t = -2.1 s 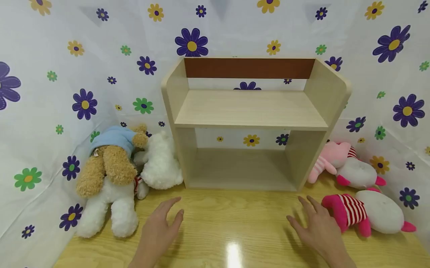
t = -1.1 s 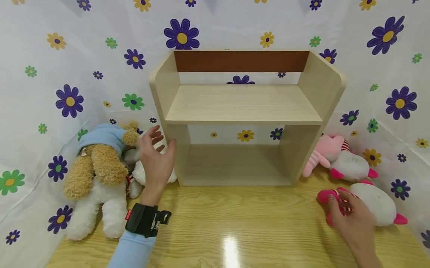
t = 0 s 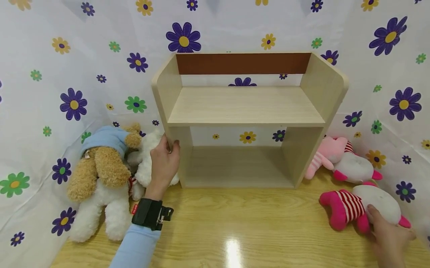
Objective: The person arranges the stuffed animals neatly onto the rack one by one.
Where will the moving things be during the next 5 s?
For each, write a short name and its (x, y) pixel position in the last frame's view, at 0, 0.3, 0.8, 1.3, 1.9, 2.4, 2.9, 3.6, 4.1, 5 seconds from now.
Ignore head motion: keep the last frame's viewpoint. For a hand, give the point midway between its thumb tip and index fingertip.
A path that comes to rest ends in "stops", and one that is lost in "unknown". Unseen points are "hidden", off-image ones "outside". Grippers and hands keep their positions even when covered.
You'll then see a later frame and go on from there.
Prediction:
white and pink plush panda with yellow glasses: (363, 206) (361, 205) (349, 181) (330, 186) (331, 190) (328, 191) (331, 189) (311, 181) (279, 136) (225, 74)
right hand: (373, 210) (368, 204) (333, 184) (314, 185) (319, 186) (314, 186) (322, 184) (307, 177) (281, 132) (225, 75)

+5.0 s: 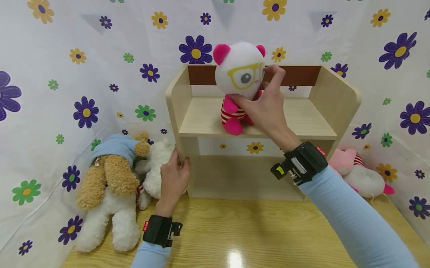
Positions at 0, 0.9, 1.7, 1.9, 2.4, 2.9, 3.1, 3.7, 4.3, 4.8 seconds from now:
white and pink plush panda with yellow glasses: (239, 84) (206, 73) stops
left hand: (181, 149) (182, 150) (183, 151) (183, 152) (183, 154) stops
right hand: (238, 85) (198, 87) (199, 94) (200, 96) (207, 109) (253, 142) (268, 158) (306, 175) (329, 174) (325, 174)

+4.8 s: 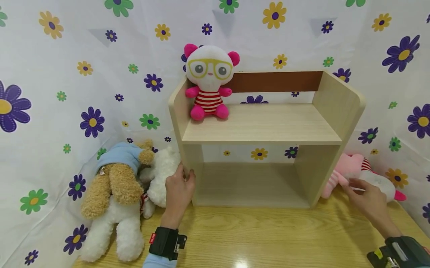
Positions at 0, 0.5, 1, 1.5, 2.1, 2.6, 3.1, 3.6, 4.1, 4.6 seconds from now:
light pink plush frog with striped shirt: (344, 171) (344, 171) (347, 171) (345, 170) (363, 179) (357, 191) (352, 199) (349, 199) (351, 205) (349, 206)
left hand: (187, 164) (187, 172) (188, 169) (187, 173) (188, 173) (188, 172) (189, 169) (188, 174) (187, 175) (189, 169)
right hand: (331, 180) (330, 177) (325, 177) (331, 175) (349, 184) (344, 203) (337, 201) (338, 204) (335, 210) (335, 210)

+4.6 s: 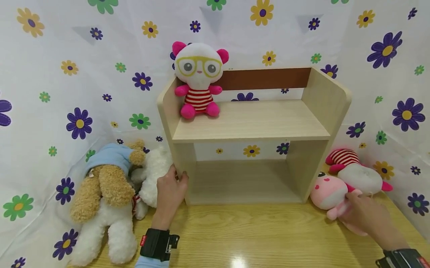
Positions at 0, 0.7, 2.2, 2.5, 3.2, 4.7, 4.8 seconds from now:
light pink plush frog with striped shirt: (336, 199) (341, 197) (338, 163) (326, 144) (310, 99) (254, 78) (253, 78)
right hand: (325, 203) (332, 202) (324, 180) (312, 161) (293, 123) (242, 93) (241, 92)

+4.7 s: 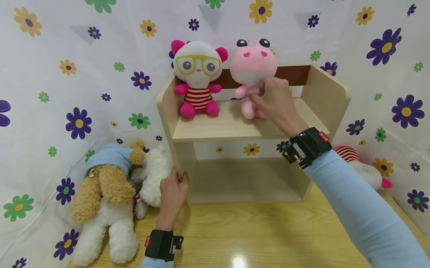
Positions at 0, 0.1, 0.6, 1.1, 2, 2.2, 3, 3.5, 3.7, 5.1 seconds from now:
light pink plush frog with striped shirt: (253, 77) (252, 76) (244, 74) stops
white and pink plush panda with yellow glasses: (360, 169) (360, 169) (360, 169) (360, 169) (360, 169) (360, 169) (360, 169) (346, 168) (353, 173) (352, 192)
right hand: (242, 91) (240, 91) (232, 90) (239, 97) (307, 113) (327, 119) (348, 164) (343, 175) (343, 179) (341, 180)

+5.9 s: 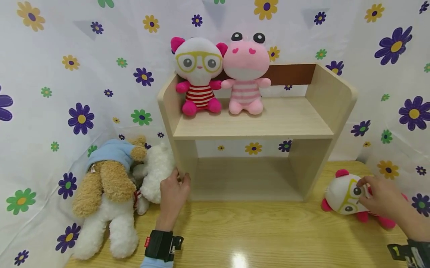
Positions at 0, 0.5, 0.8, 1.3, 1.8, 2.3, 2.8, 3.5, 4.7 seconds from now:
white and pink plush panda with yellow glasses: (356, 197) (350, 192) (350, 192) (350, 194) (356, 196) (355, 189) (339, 180) (309, 143) (295, 79)
right hand: (343, 189) (339, 187) (342, 189) (346, 191) (351, 195) (347, 193) (339, 181) (324, 142) (287, 84)

